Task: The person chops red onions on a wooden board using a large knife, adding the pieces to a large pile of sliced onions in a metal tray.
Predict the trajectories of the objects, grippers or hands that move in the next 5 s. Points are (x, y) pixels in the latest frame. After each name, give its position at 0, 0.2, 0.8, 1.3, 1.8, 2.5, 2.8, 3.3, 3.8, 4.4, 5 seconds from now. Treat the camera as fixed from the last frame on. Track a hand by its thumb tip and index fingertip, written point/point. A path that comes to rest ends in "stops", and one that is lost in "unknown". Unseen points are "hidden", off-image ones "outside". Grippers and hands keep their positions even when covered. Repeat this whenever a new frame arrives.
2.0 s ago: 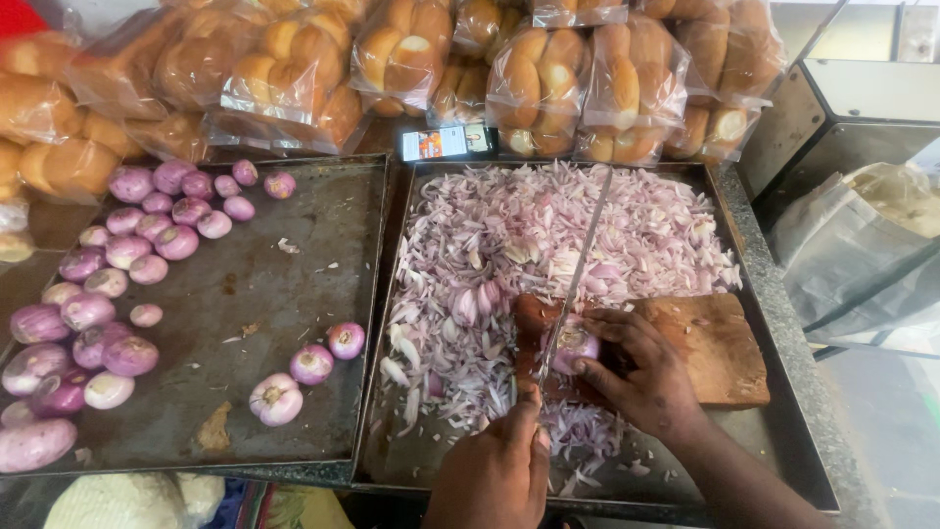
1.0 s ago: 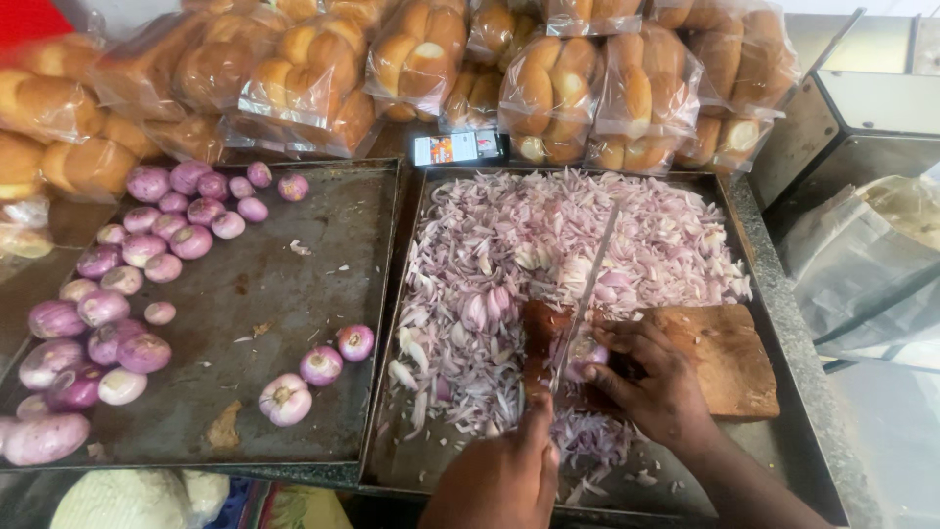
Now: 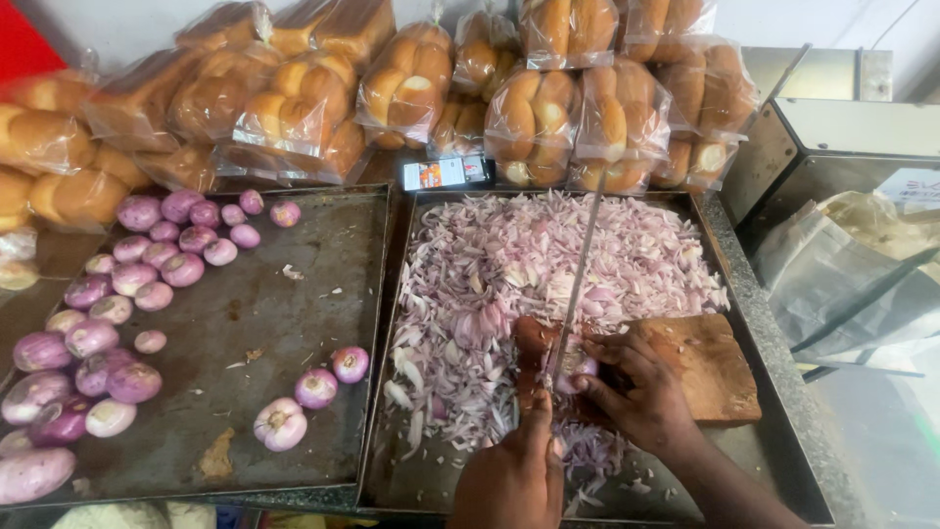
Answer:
large knife with wooden handle: (573, 306) (576, 319) (576, 333) (580, 318) (574, 332) (581, 307) (568, 347) (580, 326) (572, 305) (582, 323) (580, 307)
left hand: (555, 455)/(540, 392) (560, 460)/(544, 400) (564, 470)/(545, 403) (563, 457)/(547, 397) (549, 480)/(534, 422) (564, 448)/(549, 393) (553, 489)/(534, 423) (570, 463)/(552, 398) (562, 454)/(545, 392) (578, 442)/(560, 384) (573, 434)/(555, 383)

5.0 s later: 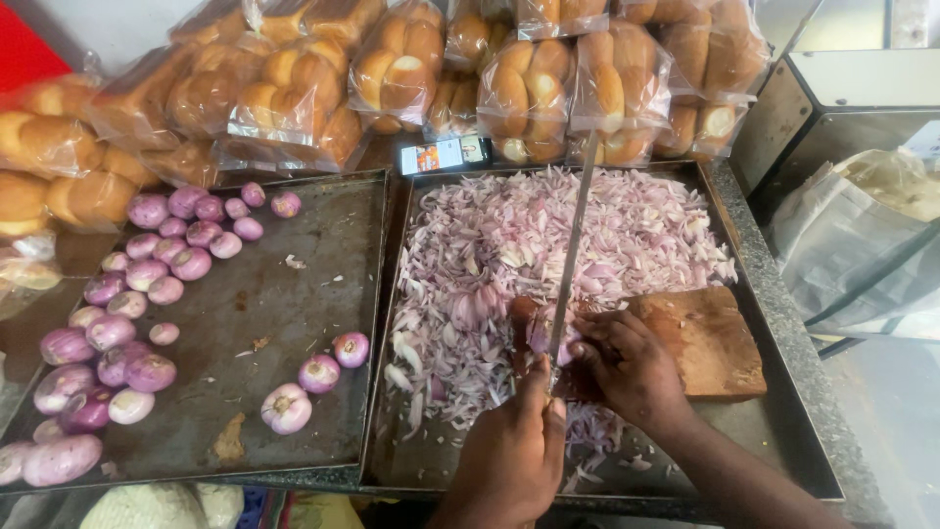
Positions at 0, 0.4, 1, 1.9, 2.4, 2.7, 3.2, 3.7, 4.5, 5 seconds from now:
large knife with wooden handle: (567, 282) (567, 317) (571, 291) (553, 320) (560, 311) (560, 299) (559, 299) (487, 290) (512, 297) (508, 333)
peeled red onion: (554, 334) (552, 333) (551, 334) (548, 331) (534, 320) (534, 320) (534, 320) (534, 320) (539, 329) (545, 323)
red onion half: hidden hidden hidden hidden (584, 328) (585, 345) (686, 316) (692, 326) stops
left hand: (561, 408)/(544, 359) (549, 459)/(539, 406) (556, 437)/(543, 379) (545, 441)/(530, 375) (531, 415)/(524, 384) (544, 424)/(526, 388) (541, 442)/(528, 412) (504, 417)/(497, 391) (496, 411)/(487, 379) (493, 460)/(472, 388)
right hand: (579, 351)/(579, 330) (580, 355)/(582, 340) (578, 347)/(582, 322) (554, 373)/(569, 311) (583, 357)/(601, 301) (583, 373)/(588, 320) (678, 347)/(676, 290) (592, 344)/(583, 293) (562, 371)/(561, 328) (547, 350)/(549, 314)

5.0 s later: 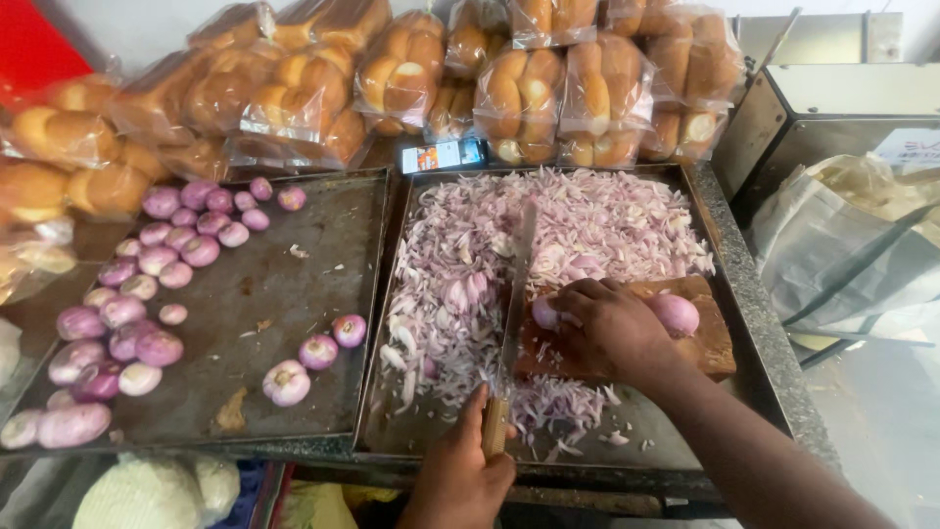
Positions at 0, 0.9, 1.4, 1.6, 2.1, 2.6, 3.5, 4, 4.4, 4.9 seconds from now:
large knife with wooden handle: (513, 323) (555, 319) (554, 321) (556, 313) (560, 310) (568, 303) (576, 286) (567, 296) (585, 286) (580, 287)
peeled red onion: (548, 312) (565, 310) (563, 311) (563, 312) (563, 309) (569, 308) stops
left hand: (505, 449)/(479, 380) (531, 484)/(516, 392) (542, 474)/(524, 387) (546, 471)/(529, 383) (558, 466)/(535, 374) (572, 432)/(547, 352) (569, 427)/(550, 341) (564, 416)/(544, 340) (571, 422)/(553, 343) (576, 417)/(557, 336)
right hand: (551, 338)/(551, 304) (574, 312)/(590, 306) (579, 314)/(586, 312) (586, 323)/(573, 310) (585, 319)/(580, 312) (584, 321)/(584, 312) (587, 325)/(580, 316) (590, 326)/(594, 322) (595, 319)/(593, 306) (593, 325)/(590, 304)

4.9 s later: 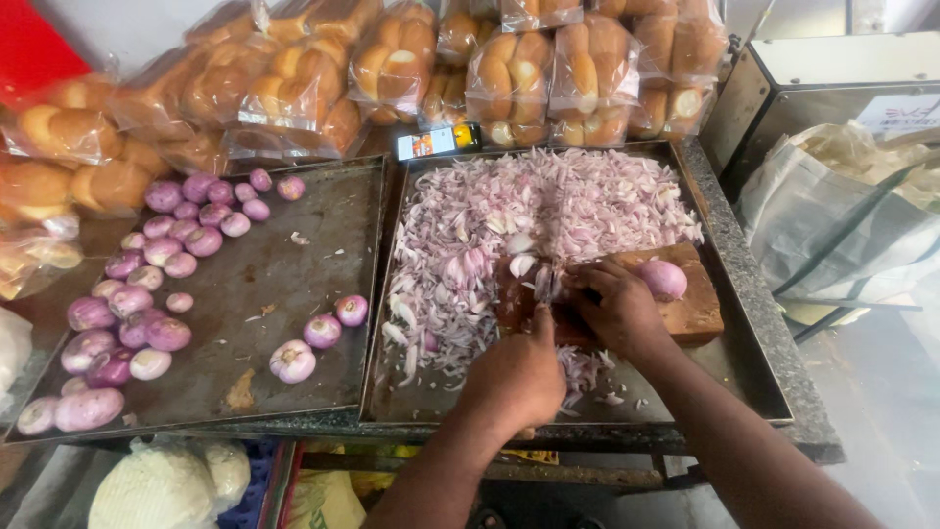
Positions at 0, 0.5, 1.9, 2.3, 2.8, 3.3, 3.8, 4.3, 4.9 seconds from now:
large knife with wooden handle: (554, 253) (556, 251) (566, 252) (576, 245) (565, 247) (574, 247) (550, 245) (564, 249) (582, 251)
left hand: (545, 371)/(532, 300) (548, 364)/(536, 297) (558, 361)/(540, 295) (562, 360)/(547, 296) (564, 346)/(548, 287) (572, 357)/(556, 290) (535, 344)/(519, 299) (554, 352)/(542, 289) (565, 362)/(548, 294)
right hand: (572, 295)/(570, 276) (576, 297)/(578, 280) (579, 302)/(579, 285) (579, 302)/(578, 285) (575, 300)/(578, 288) (576, 296)/(592, 290) (580, 299)/(571, 278) (584, 324)/(578, 292) (591, 310)/(593, 295)

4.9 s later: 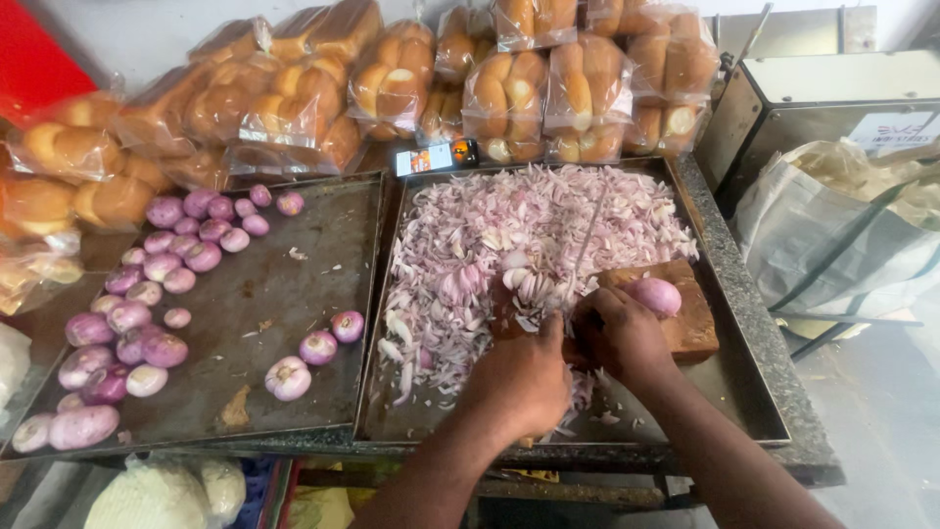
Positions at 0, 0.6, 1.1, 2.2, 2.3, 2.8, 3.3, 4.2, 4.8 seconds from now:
large knife with wooden handle: (576, 267) (526, 237) (531, 249) (502, 286) (507, 288) (521, 280) (518, 280) (520, 275) (536, 264)
peeled red onion: (566, 301) (532, 277) hidden hidden hidden hidden hidden hidden hidden
red onion half: (655, 297) (655, 297) (655, 297) (534, 304) (531, 305) (533, 309) (533, 310) (535, 305) (543, 305)
left hand: (558, 378)/(543, 310) (515, 341)/(500, 294) (519, 358)/(506, 298) (493, 404)/(476, 344) (496, 409)/(481, 335) (509, 408)/(495, 338) (508, 405)/(492, 334) (521, 391)/(504, 318) (530, 384)/(515, 319)
right hand: (586, 326)/(588, 311) (557, 322)/(538, 281) (573, 314)/(567, 298) (548, 318)/(541, 295) (555, 315)/(547, 296) (537, 314)/(554, 309) (551, 322)/(540, 302) (553, 323)/(552, 309) (559, 319)/(559, 306)

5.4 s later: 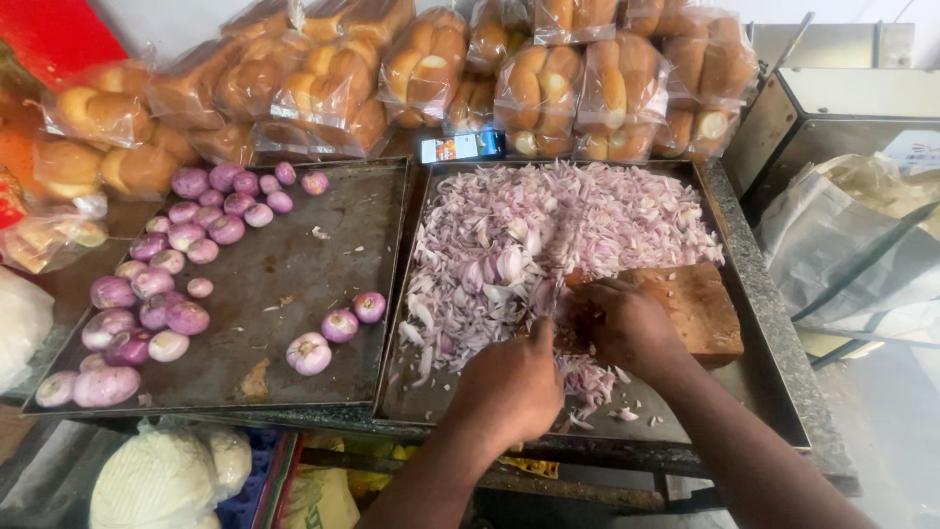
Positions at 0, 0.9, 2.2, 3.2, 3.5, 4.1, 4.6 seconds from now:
left hand: (542, 380)/(531, 319) (549, 377)/(539, 309) (552, 369)/(539, 313) (548, 371)/(540, 311) stops
right hand: (580, 313)/(578, 296) (572, 318)/(577, 301) (580, 318)/(580, 300) (579, 319)/(582, 305) (581, 321)/(582, 306) (580, 322)/(583, 306) (575, 333)/(581, 307)

